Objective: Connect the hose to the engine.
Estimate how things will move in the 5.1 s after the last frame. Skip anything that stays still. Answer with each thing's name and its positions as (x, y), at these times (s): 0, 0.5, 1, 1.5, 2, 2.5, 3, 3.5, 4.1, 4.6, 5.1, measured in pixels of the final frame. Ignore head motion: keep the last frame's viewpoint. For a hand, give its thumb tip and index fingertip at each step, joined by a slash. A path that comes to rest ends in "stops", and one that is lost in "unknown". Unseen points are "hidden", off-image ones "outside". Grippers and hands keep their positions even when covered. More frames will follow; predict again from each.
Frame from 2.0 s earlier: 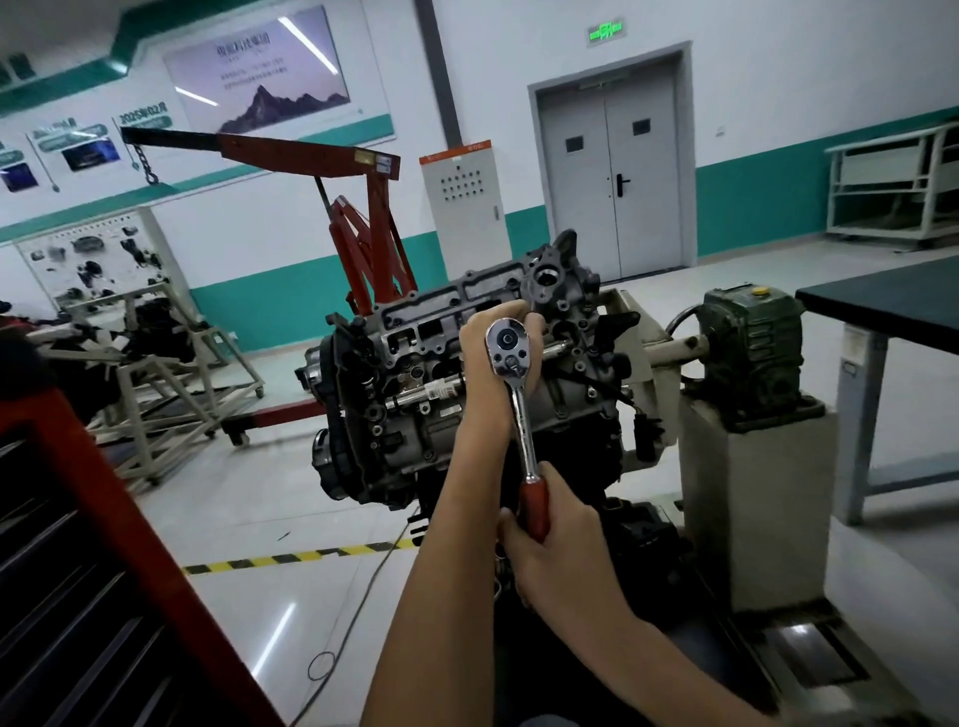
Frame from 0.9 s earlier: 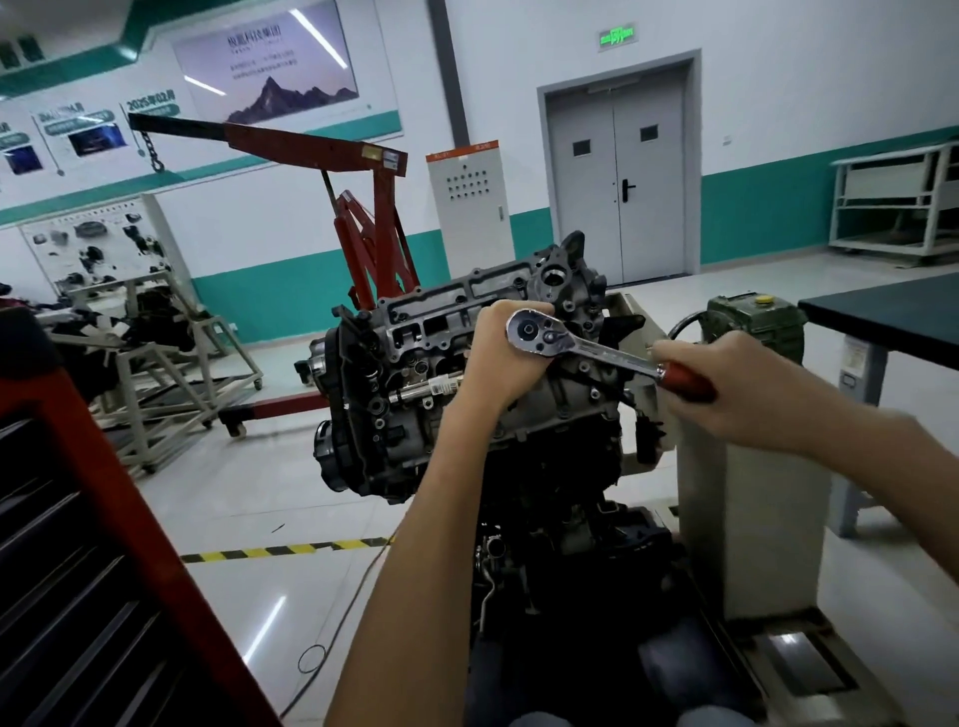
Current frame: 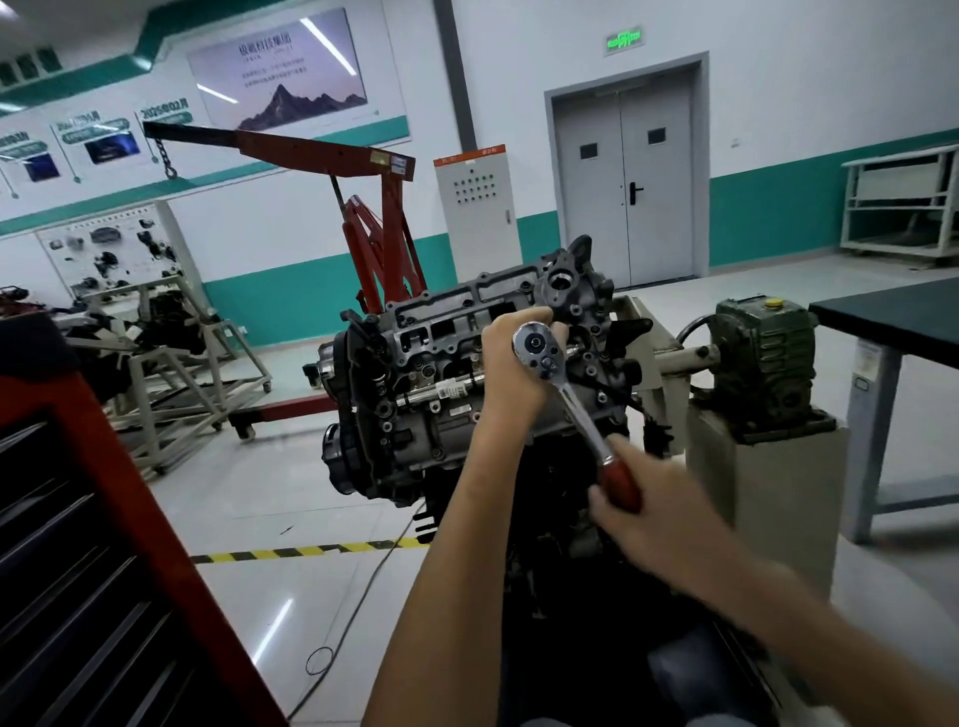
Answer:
ratchet wrench with red handle and extension: (580, 415) (616, 357) (544, 424) (565, 427) (612, 366) (572, 402) (545, 431) (600, 387) (607, 358) (554, 426) (554, 426)
left hand: (561, 326)/(542, 363) (561, 340)/(552, 349) (545, 326)/(532, 351) (546, 330)/(538, 359) (560, 333)/(545, 348) (546, 324)/(534, 344) (551, 327)/(552, 345) (557, 334)/(536, 355) (550, 343)/(544, 352) (548, 335)/(538, 350) (546, 320)/(544, 347)
right hand: (586, 493)/(596, 481) (675, 397)/(661, 382) (540, 518)/(545, 506) (568, 504)/(579, 494) (672, 411)/(655, 394) (605, 483)/(602, 462) (522, 518)/(537, 510) (648, 452)/(635, 426) (670, 400)/(665, 400) (561, 514)/(559, 494) (535, 516)/(546, 507)

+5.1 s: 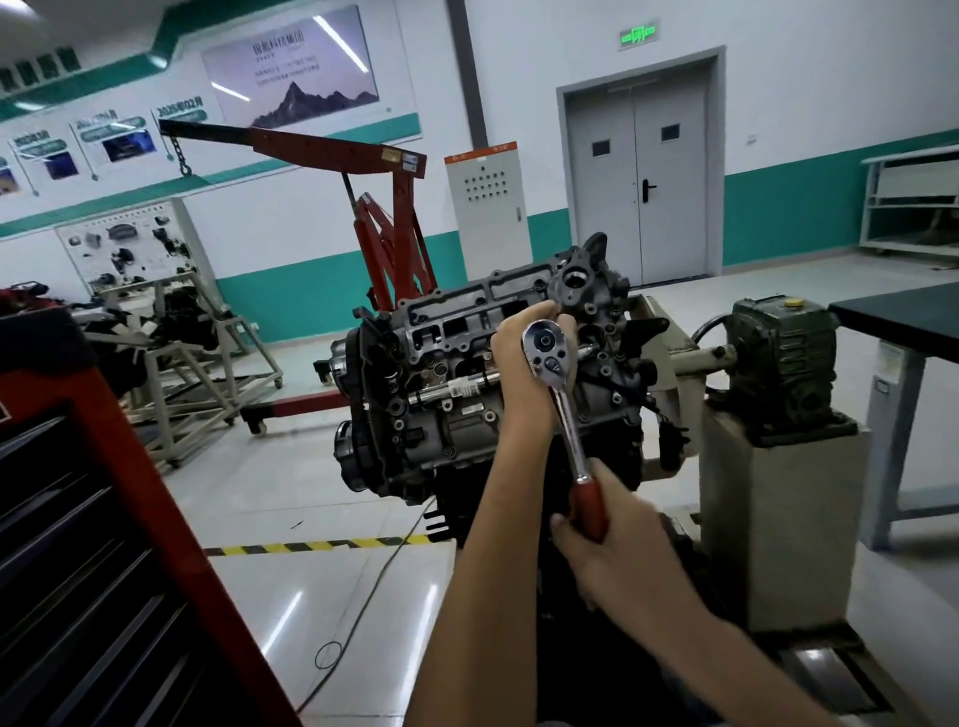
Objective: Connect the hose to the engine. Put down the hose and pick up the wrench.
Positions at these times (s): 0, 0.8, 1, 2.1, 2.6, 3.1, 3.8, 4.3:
ratchet wrench with red handle and extension: (569, 427) (562, 433) (607, 387) (679, 358) (904, 351) hidden hidden outside
left hand: (562, 319)/(560, 346) (566, 329)/(555, 349) (559, 345)/(542, 353) (624, 268)/(640, 286) (808, 277)/(828, 276) unknown
right hand: (550, 518)/(562, 510) (541, 530)/(546, 517) (664, 447)/(647, 430) (652, 425)/(672, 463) (842, 440)/(826, 457) unknown

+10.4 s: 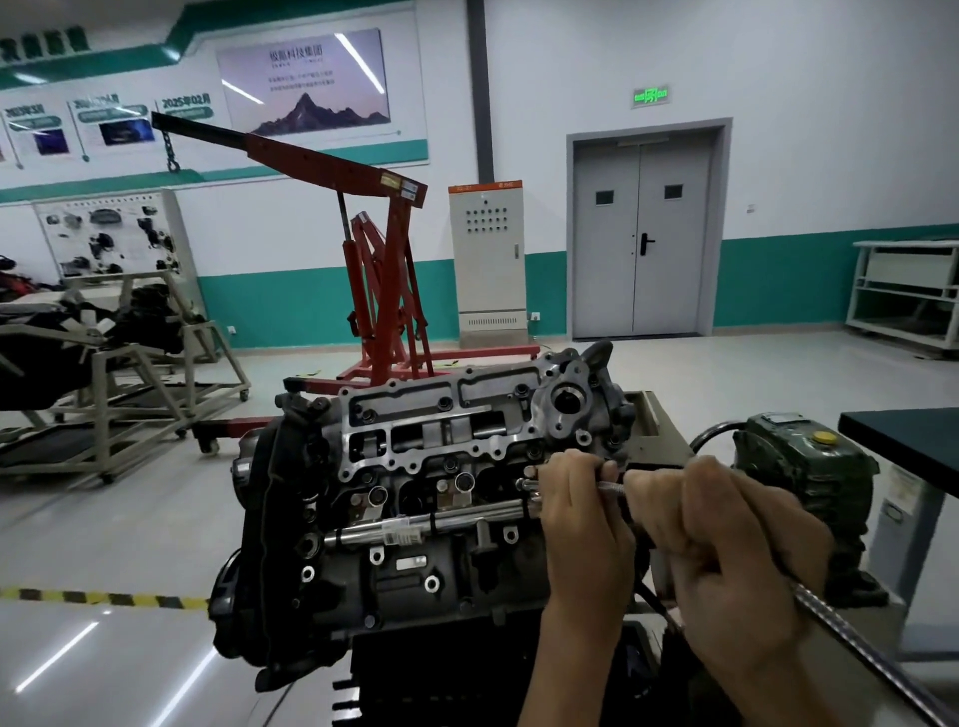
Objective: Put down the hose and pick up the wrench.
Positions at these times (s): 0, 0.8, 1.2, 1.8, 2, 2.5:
flexible metal hose tool with black handle: hidden hidden outside outside hidden (728, 636)
spark plug: hidden hidden (518, 478) (566, 427) (521, 442) (803, 682)

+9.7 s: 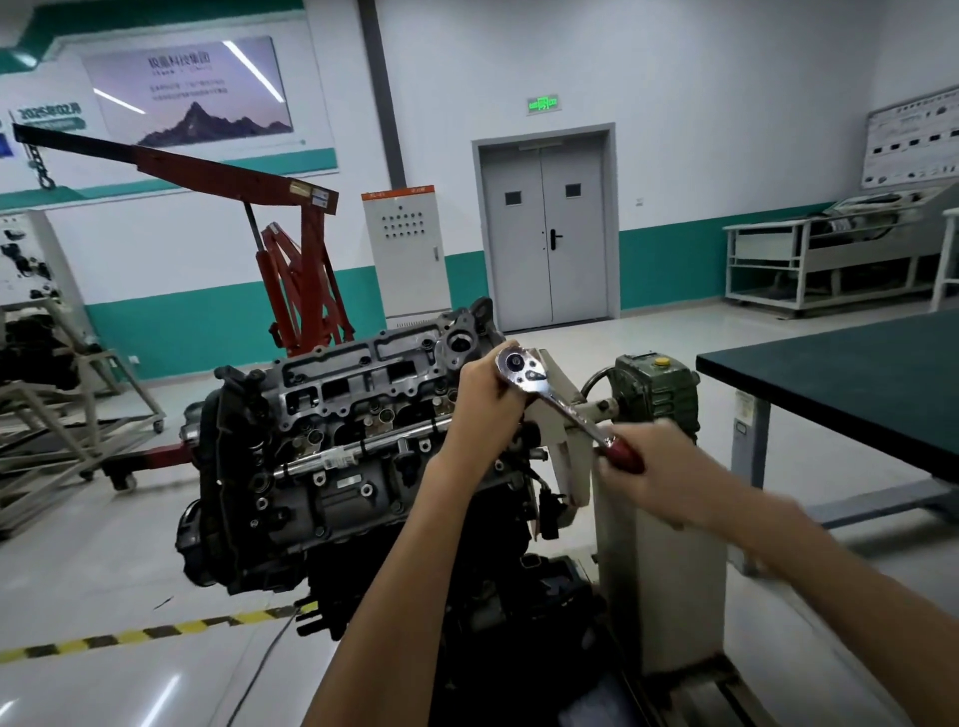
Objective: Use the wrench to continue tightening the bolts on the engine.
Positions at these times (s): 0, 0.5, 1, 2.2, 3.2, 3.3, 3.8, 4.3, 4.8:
ratchet wrench with red handle and extension: (572, 414) (514, 447) (571, 405) (567, 424) (556, 432) (527, 448) (576, 406) (555, 439) (499, 453)
left hand: (524, 368)/(526, 388) (524, 369)/(523, 380) (517, 376)/(527, 388) (521, 376)/(522, 390) (517, 376)/(525, 396) (525, 371)/(516, 389) (509, 383)/(511, 399) (522, 380)/(516, 399) (511, 379)/(501, 397)
right hand: (593, 469)/(607, 477) (470, 533)/(485, 540) (606, 452)/(607, 437) (588, 493)/(586, 480) (572, 502)/(574, 478) (504, 526)/(508, 509) (620, 453)/(609, 425) (563, 522)/(556, 499) (456, 535)/(468, 531)

